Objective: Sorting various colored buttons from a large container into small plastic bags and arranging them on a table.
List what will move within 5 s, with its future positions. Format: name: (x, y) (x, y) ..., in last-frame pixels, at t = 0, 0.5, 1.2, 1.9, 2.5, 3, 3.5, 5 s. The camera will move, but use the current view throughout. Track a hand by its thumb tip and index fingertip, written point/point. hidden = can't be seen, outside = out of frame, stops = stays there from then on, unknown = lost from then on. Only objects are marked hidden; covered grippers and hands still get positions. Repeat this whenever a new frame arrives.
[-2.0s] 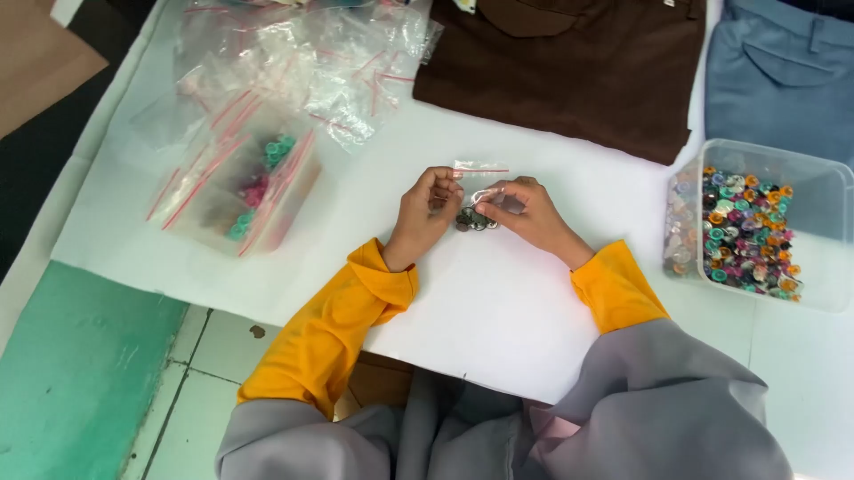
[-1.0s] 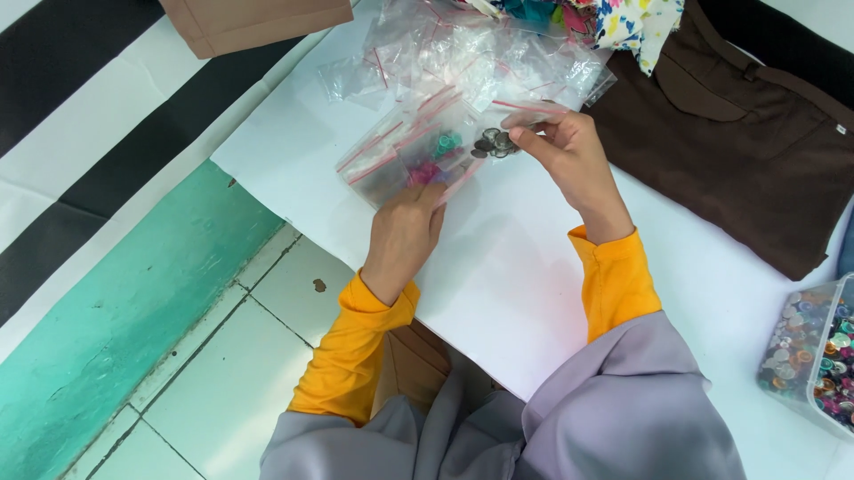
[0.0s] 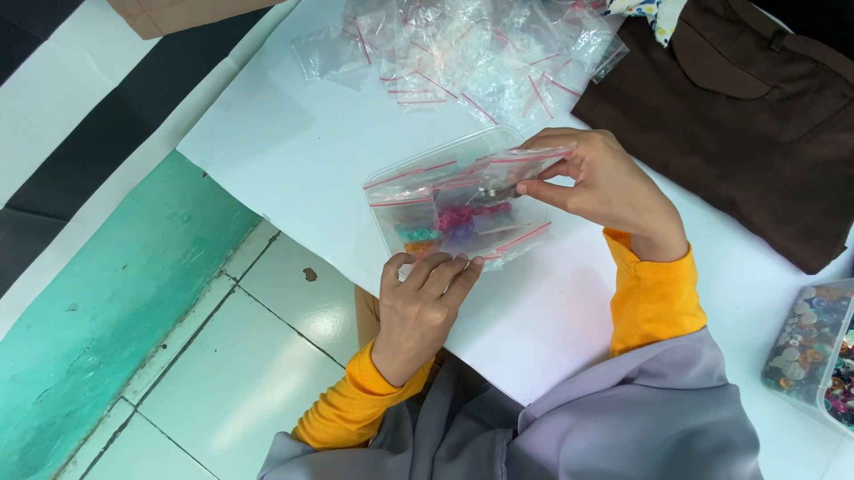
small zip bag of dark metallic buttons: (514, 176) (465, 203) (456, 217) (462, 228) (459, 236) (469, 243) hidden hidden
left hand: (465, 270)/(480, 265) (462, 276)/(476, 265) (456, 266)/(461, 252) (468, 269)/(456, 229) (461, 256)/(467, 243) (461, 259)/(466, 223) (464, 261)/(463, 233) (440, 224)/(408, 141)
right hand: (518, 188)/(504, 165) (477, 204)/(469, 196) (474, 224)/(467, 215) (463, 240)/(458, 233) (447, 199)/(491, 259) (479, 177)/(463, 164) (471, 204)/(462, 195) (505, 189)/(507, 98)

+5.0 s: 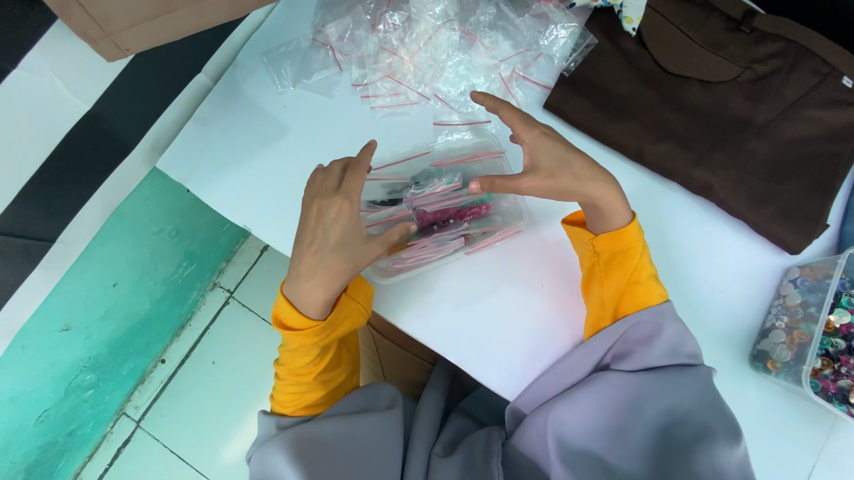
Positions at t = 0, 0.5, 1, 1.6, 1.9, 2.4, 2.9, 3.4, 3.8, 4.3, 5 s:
clear plastic tub of bagged buttons: (440, 211) (440, 211) (440, 211) (440, 211) (440, 211) (432, 207) (385, 164) (367, 149) (370, 145) (359, 143) (359, 143)
left hand: (413, 225)/(374, 144) (420, 222)/(403, 189) (406, 200)/(401, 182) (419, 213)/(403, 180) (405, 204)/(378, 157) (421, 302)/(333, 212) (388, 223)/(301, 178) (386, 209)/(289, 180) (396, 228)/(301, 206) (461, 259)/(428, 220) (621, 292)/(620, 240)
right hand: (472, 187)/(471, 95) (486, 207)/(464, 118) (487, 167)/(473, 157) (484, 185)/(472, 153) (487, 175)/(485, 140) (528, 187)/(516, 148) (495, 135)/(447, 116) (475, 117)/(428, 108) (464, 129)/(439, 110) (444, 223)/(440, 191) (650, 278)/(660, 247)

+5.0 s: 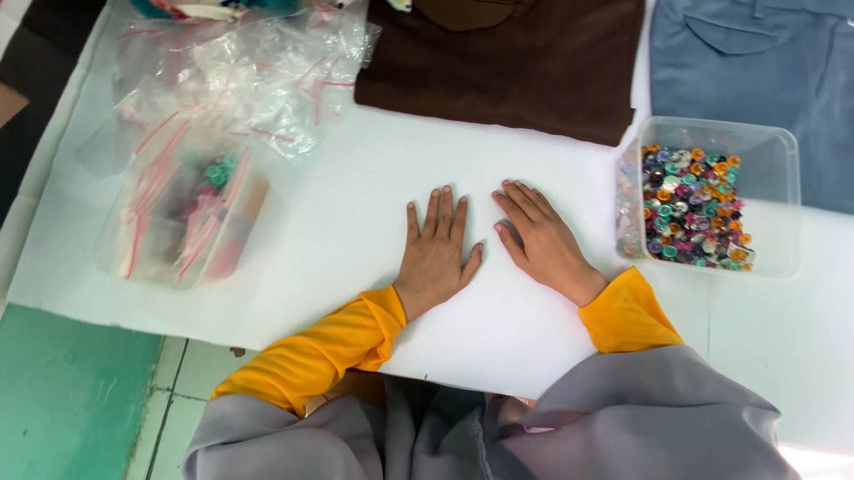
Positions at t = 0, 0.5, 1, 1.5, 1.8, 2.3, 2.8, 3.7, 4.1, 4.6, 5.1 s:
shiny silver button: hidden hidden hidden hidden hidden hidden hidden hidden (750, 162) (567, 173) (528, 179)
shiny silver button: hidden hidden hidden hidden hidden hidden hidden hidden (757, 190) (577, 252) (526, 196)
left hand: (480, 247)/(464, 201) (664, 242)/(684, 202) (640, 232)/(684, 172) (670, 192)/(684, 188) (711, 184)/(725, 176) (712, 214)/(753, 168) (666, 207)/(687, 192) (714, 195)/(734, 178) (743, 166)/(759, 161) (561, 175)/(570, 167) (527, 182)/(531, 173)
right hand: (495, 225)/(493, 194) (700, 249)/(677, 240) (671, 230)/(715, 171) (701, 225)/(704, 200) (748, 198)/(749, 179) (752, 196)/(755, 175) (707, 227)/(716, 197) (737, 203)/(736, 193) (761, 190)/(761, 186) (579, 255)/(572, 256) (545, 202)/(549, 192)

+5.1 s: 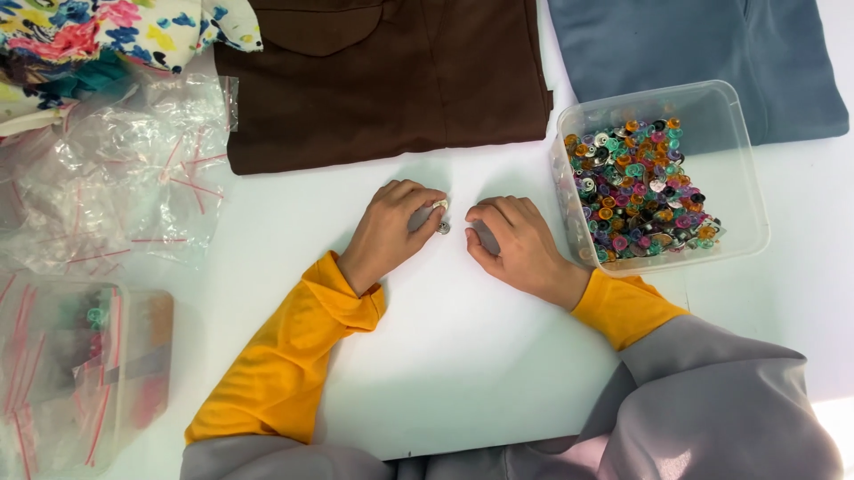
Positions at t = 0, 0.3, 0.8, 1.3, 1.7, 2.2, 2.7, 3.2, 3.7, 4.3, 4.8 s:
shiny silver button: (443, 228) (444, 225) (445, 225) (456, 216) (466, 212) (470, 198) (469, 195) (473, 201) (471, 193) stops
left hand: (441, 210)/(442, 198) (439, 213)/(441, 199) (439, 209)/(443, 194) (443, 212)/(446, 195) (441, 211)/(445, 181) (440, 212)/(443, 193) (438, 212)/(439, 197) (435, 210)/(435, 198) (437, 212)/(436, 196) (463, 231)/(461, 220) (635, 203)/(637, 181)
right hand: (466, 229)/(466, 218) (443, 232)/(444, 218) (445, 229)/(446, 217) (453, 220)/(457, 208) (460, 217)/(466, 205) (471, 200)/(473, 198) (469, 203)/(467, 203) (472, 208)/(470, 202) (473, 203)/(469, 191) (476, 267)/(467, 262) (636, 220)/(640, 148)

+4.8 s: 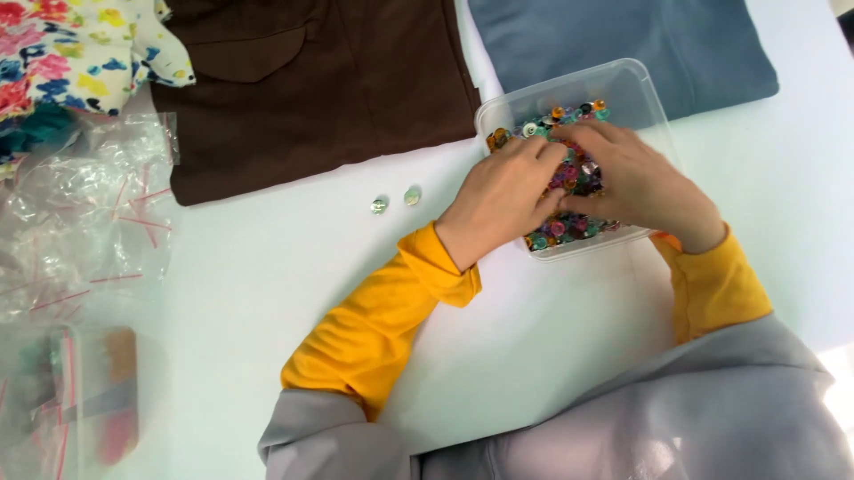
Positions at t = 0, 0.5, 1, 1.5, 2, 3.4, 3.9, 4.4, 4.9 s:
shiny silver button: hidden hidden hidden hidden hidden hidden (551, 144) (425, 232) (326, 225)
shiny silver button: hidden hidden hidden hidden hidden (571, 140) (566, 145) (448, 311) (389, 253)
left hand: (556, 190)/(552, 168) (522, 164)/(530, 161) (556, 138)/(570, 131) (555, 135)/(570, 117) (538, 172)/(554, 140) (555, 155)/(553, 148) (557, 148)/(552, 140) (416, 232)/(421, 237) (313, 232)/(320, 223)
right hand: (561, 206)/(555, 136) (561, 194)/(553, 149) (584, 144)/(575, 132) (569, 167)/(549, 156) (569, 173)/(563, 164) (574, 149)/(573, 130) (573, 144)/(575, 139) (458, 321)/(443, 321) (377, 257)/(368, 246)

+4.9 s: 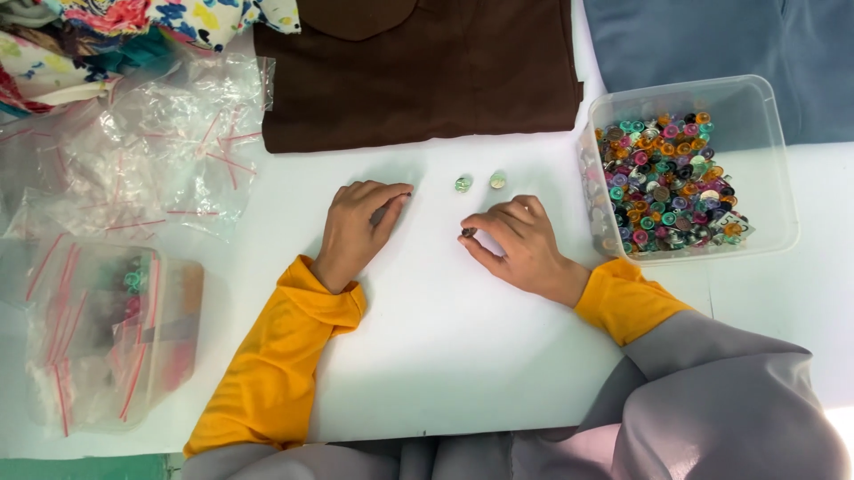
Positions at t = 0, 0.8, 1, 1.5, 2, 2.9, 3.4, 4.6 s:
shiny silver button: (408, 195) (386, 181) stops
shiny silver button: (468, 232) (425, 190) stops
left hand: (401, 199)/(409, 191) (380, 187)/(379, 181) (387, 193)/(381, 183) (381, 193)/(381, 187) (382, 200)/(380, 189) (471, 252)/(475, 237) (652, 218)/(663, 180) (678, 148)/(698, 136)
right hand: (466, 233)/(461, 221) (422, 195)/(421, 196) (422, 194)/(422, 196) (423, 194)/(421, 193) (424, 193)/(420, 192) (505, 256)/(497, 244) (704, 168)/(715, 141) (736, 155)/(719, 134)

